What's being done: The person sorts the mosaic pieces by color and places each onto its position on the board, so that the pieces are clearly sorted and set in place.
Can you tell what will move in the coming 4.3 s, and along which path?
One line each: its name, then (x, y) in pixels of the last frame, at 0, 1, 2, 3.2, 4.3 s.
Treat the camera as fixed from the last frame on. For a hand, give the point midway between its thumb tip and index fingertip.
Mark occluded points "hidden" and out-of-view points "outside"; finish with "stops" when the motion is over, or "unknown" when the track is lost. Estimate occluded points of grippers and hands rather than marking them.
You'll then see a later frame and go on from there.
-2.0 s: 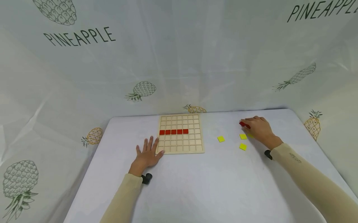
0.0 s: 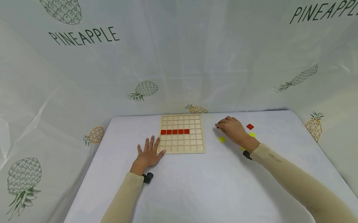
red square tile: (218, 126) (193, 130) stops
right hand: (220, 129) (195, 132) (192, 133) (230, 129) (252, 128)

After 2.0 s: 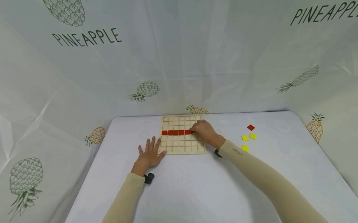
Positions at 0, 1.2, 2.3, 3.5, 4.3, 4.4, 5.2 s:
red square tile: (251, 128) hidden (250, 127) (237, 126) (205, 131) (203, 131) (198, 131)
right hand: (193, 134) (231, 130) (253, 129) (241, 128) (207, 133) (204, 133) (199, 133)

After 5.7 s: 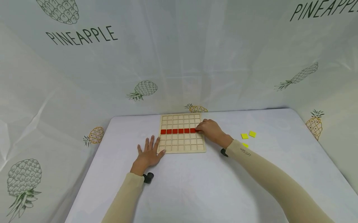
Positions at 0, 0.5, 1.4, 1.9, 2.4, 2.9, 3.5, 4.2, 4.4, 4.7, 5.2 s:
yellow square tile: (223, 139) (223, 139) (223, 139) (223, 139) (223, 139) (221, 140) (203, 136) (181, 135) (176, 135) (172, 135) (166, 134)
right hand: (198, 132) (199, 132) (221, 134) (230, 139) (225, 142) (223, 142) (206, 139) (181, 137) (176, 137) (171, 138) (165, 137)

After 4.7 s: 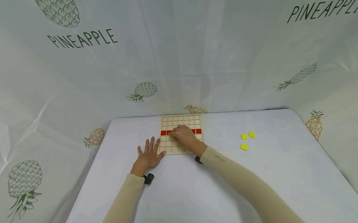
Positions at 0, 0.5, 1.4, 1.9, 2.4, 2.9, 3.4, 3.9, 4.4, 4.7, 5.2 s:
yellow square tile: (172, 136) (166, 135) (161, 139) stops
right hand: (171, 139) (165, 138) (162, 139) (165, 142) (173, 143) (195, 142) (220, 144) (240, 146) (247, 150) (248, 151) (243, 149)

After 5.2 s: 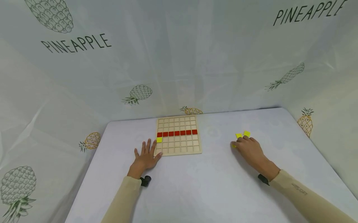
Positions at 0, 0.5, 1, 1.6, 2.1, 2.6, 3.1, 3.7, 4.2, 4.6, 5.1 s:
yellow square tile: (234, 146) (217, 142) (197, 139) (178, 138) (170, 137) (165, 138) stops
right hand: (238, 148) (221, 143) (201, 142) (180, 141) (170, 140) (165, 139) (165, 140) (166, 142) (170, 145) (176, 143) (200, 140)

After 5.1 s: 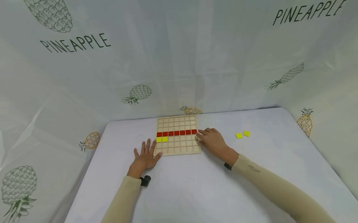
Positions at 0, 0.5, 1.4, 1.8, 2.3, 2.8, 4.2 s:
yellow square tile: (239, 136) hidden hidden hidden (234, 138) (215, 136) (174, 137)
right hand: (200, 140) (222, 140) (242, 139) (242, 140) (239, 140) (218, 138) (174, 140)

